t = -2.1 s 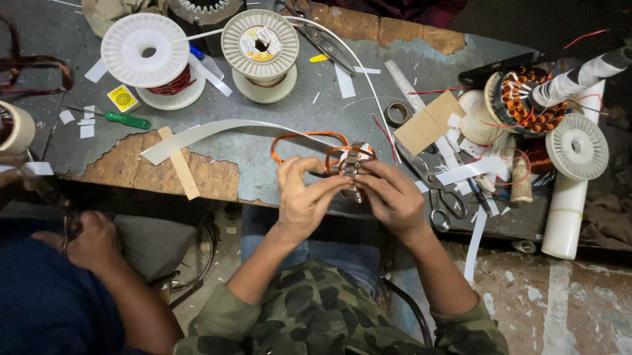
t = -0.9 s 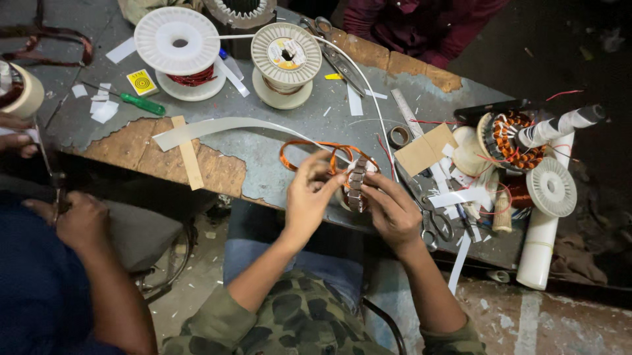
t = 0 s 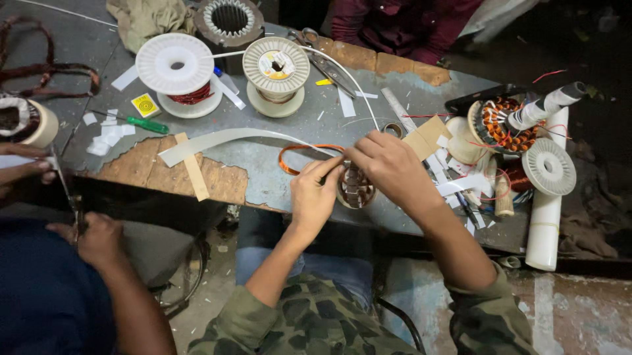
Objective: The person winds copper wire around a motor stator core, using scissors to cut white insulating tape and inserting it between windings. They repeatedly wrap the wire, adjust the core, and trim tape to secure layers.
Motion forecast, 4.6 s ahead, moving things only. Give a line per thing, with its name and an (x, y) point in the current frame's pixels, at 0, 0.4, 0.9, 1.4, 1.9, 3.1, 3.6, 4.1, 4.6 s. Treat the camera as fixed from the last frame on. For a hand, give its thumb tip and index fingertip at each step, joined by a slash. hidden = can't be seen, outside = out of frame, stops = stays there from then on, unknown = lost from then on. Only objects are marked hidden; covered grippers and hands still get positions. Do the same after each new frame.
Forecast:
small motor stator core: (355, 183) (356, 183) (353, 188) (354, 189) (357, 183) (379, 183) stops
small copper wire coil: (352, 163) (368, 177) (356, 172) (355, 175) (356, 175) (390, 187) stops
left hand: (339, 167)/(340, 155) (343, 168)/(345, 157) (346, 170)/(349, 161) (349, 168)/(346, 162) (347, 165)/(351, 162) (372, 174)/(383, 170) stops
right hand: (363, 169)/(351, 157) (380, 168)/(382, 155) (366, 173)/(365, 161) (366, 172)/(369, 164) (371, 169)/(374, 166) (421, 185)/(414, 176) (408, 197)/(407, 178) (412, 189)/(417, 183) (454, 198)/(455, 178)

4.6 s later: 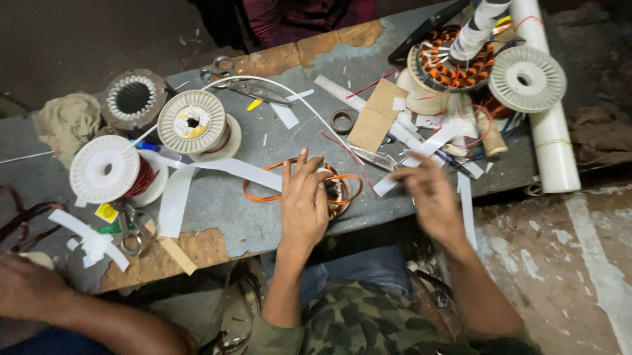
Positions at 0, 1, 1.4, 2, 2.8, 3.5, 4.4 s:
small motor stator core: (333, 190) (337, 202) (333, 197) (336, 195) (332, 199) (316, 197) (307, 202)
small copper wire coil: (347, 188) (350, 190) (347, 189) (339, 178) (337, 183) (310, 192) (294, 196)
left hand: (318, 185)/(328, 177) (336, 200)/(335, 173) (331, 194)/(329, 172) (335, 192)/(325, 173) (312, 197)/(341, 166) (302, 219)/(302, 206) (291, 216)/(286, 208)
right hand: (410, 178)/(411, 149) (388, 157)/(365, 165) (406, 203)/(363, 193) (386, 190)/(350, 172) (343, 198)/(335, 180) (325, 198)/(321, 194) (315, 207)/(311, 200)

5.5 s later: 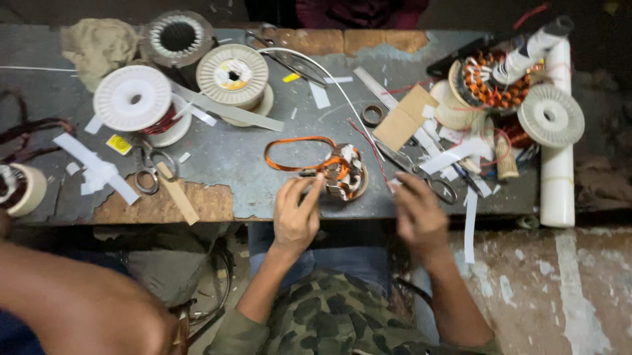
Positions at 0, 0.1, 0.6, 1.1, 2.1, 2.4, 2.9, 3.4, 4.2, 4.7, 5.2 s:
large steel scissors: (417, 174) (417, 174) (431, 176) (449, 193) (416, 222) (416, 214) (423, 214) (425, 212) (426, 208) (426, 203) (423, 174)
white insulating paper strip: (450, 157) (450, 157) (436, 167) (436, 186) (433, 179) (434, 176) (438, 179) (435, 174) (438, 173) (436, 168) (425, 168)
left hand: (311, 201)/(319, 178) (309, 202)/(314, 183) (396, 223)/(405, 195) (414, 223)/(414, 203) (407, 188)/(402, 174) (407, 186)/(402, 171) (408, 179)/(403, 162) (410, 182)/(405, 161) (410, 184)/(405, 164) (408, 184)/(402, 164) (396, 190)/(402, 179)
right hand: (398, 197)/(392, 179) (428, 193)/(425, 174) (451, 204)/(451, 164) (421, 202)/(445, 187) (418, 256)/(410, 212) (407, 244)/(412, 207) (417, 246)/(412, 202) (416, 239)/(414, 197) (418, 239)/(413, 195) (405, 233)/(413, 199) (412, 205)/(432, 172)

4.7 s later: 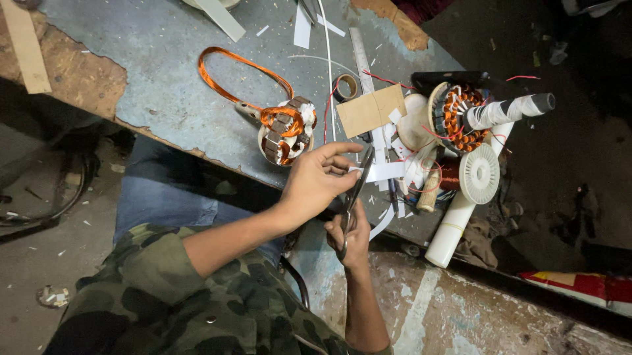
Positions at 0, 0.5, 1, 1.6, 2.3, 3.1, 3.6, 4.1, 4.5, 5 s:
small copper wire coil: (281, 120) (281, 120) (281, 120) (281, 120) (269, 125) (270, 121) (277, 121) (273, 121) (272, 121) (280, 124)
large steel scissors: (352, 200) (362, 172) (353, 137) stops
white insulating paper strip: (383, 172) (373, 166) (351, 143) stops
tiny white insulation piece: hidden hidden (321, 188) (284, 200) (265, 138) (255, 137) (258, 134) (254, 133) (252, 131) (263, 133)
left hand: (357, 174)/(361, 150) (343, 175)/(353, 166) (314, 197)/(320, 181) (270, 193)/(277, 189) (247, 145)/(238, 121) (253, 148)/(242, 121) (253, 143)/(242, 116) (253, 139)/(245, 116) (254, 142)/(247, 119) (258, 142)/(251, 111)
right hand: (323, 222)/(344, 191) (343, 197)/(377, 174) (321, 204)/(331, 192) (293, 197)/(296, 196) (280, 140)/(286, 129) (264, 133)/(266, 128) (270, 128)/(270, 127) (266, 126)/(266, 123) (264, 127)/(261, 123) (269, 124)/(274, 124)

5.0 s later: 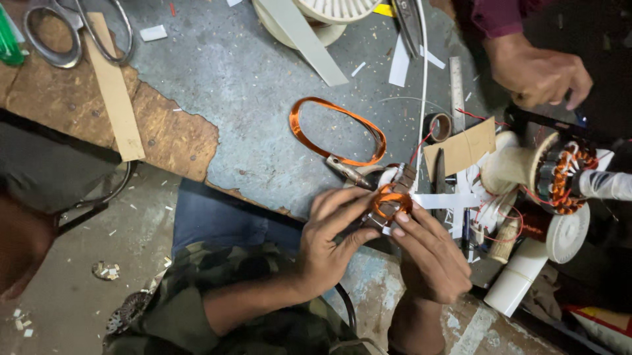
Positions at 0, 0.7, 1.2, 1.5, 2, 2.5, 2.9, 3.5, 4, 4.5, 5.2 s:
small motor stator core: (391, 200) (391, 201) (393, 198) (391, 202) (388, 206) (390, 204) (389, 204) (390, 205) (397, 195) (400, 189) (404, 192)
small copper wire coil: (392, 203) (392, 206) (393, 201) (392, 205) (390, 206) (392, 205) (391, 203) (392, 204) (396, 197) (399, 192) (401, 193)
tiny white insulation piece: (384, 228) (385, 227) (393, 219) hidden hidden hidden hidden hidden hidden hidden hidden
left hand: (375, 233)/(371, 196) (377, 237)/(371, 200) (368, 235)/(376, 216) (363, 218)/(375, 208) (364, 220)/(370, 209) (362, 217)/(371, 206) (360, 215)/(371, 203) (362, 215)/(370, 205) (372, 214)/(368, 201) (377, 212)/(372, 193) (377, 205)/(373, 185)
right hand: (394, 221)/(401, 222) (394, 223)/(402, 223) (403, 218)/(411, 218) (403, 220)/(407, 218) (404, 222)/(406, 218) (400, 218)/(405, 217) (393, 223)/(403, 218) (389, 221)/(403, 220) (400, 213)/(410, 217) (403, 215)/(415, 213) (403, 216)/(416, 214)

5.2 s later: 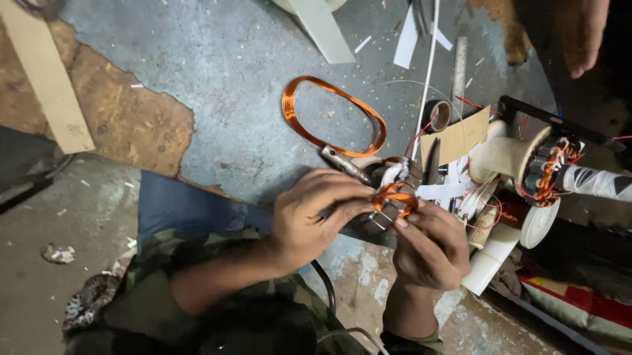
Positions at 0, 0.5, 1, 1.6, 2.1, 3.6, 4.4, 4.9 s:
small motor stator core: (395, 197) (381, 201) (377, 202) (380, 201) (379, 200) (384, 207) (395, 207) (387, 206)
small copper wire coil: (394, 200) (385, 198) (382, 197) (385, 198) (384, 195) (393, 199) (391, 212) (385, 211)
left hand: (366, 210)/(363, 189) (376, 236)/(359, 205) (370, 232)/(356, 202) (372, 236)/(357, 205) (372, 238)/(357, 204) (372, 205)/(383, 173) (369, 223)/(390, 208) (384, 195)/(392, 182)
right hand: (391, 221)/(405, 221) (383, 220)/(409, 170) (381, 222)/(406, 177) (385, 220)/(406, 189) (384, 216)/(406, 187) (399, 213)/(426, 192) (391, 218)/(405, 228) (413, 215)/(424, 208)

